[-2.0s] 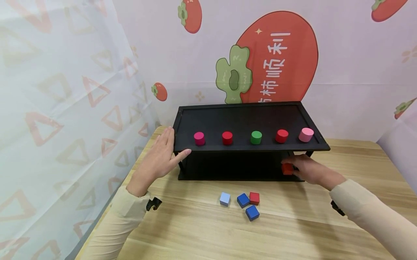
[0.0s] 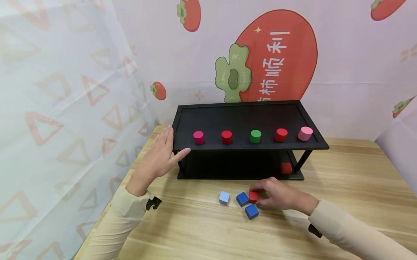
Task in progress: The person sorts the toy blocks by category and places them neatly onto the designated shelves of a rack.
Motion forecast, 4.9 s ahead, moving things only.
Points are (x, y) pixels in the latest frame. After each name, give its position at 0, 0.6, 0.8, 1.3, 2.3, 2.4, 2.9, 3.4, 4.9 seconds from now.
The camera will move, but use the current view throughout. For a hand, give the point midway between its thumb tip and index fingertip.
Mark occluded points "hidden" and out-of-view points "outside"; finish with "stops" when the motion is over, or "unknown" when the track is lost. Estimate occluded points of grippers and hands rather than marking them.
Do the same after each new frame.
red cube: (253, 196) (261, 184) (264, 177) (269, 166) stops
right hand: (253, 199) (261, 185) (265, 179) (270, 168) (268, 169) (268, 169) (268, 168) (260, 191) (251, 212)

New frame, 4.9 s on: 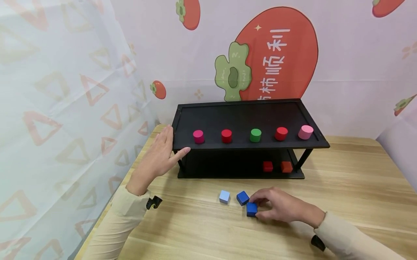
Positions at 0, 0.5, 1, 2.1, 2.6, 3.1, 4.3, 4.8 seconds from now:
dark blue cube: (251, 209) (254, 190) (249, 172) (245, 167) stops
dark blue cube: (242, 198) (242, 198) (242, 198) (242, 198) (242, 198) (242, 198) (240, 194) (233, 179)
right hand: (251, 211) (256, 190) (251, 172) (247, 168) (248, 166) (247, 182) (241, 195) (234, 181)

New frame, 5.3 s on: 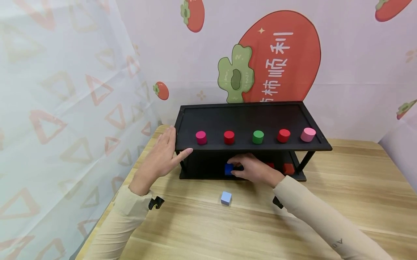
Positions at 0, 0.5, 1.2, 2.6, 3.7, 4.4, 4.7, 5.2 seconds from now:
light blue cube: (226, 198) (226, 198) (226, 198) (226, 198) (204, 171) (201, 168) stops
right hand: (230, 169) (229, 168) (229, 170) (226, 200) (205, 173) (203, 170) stops

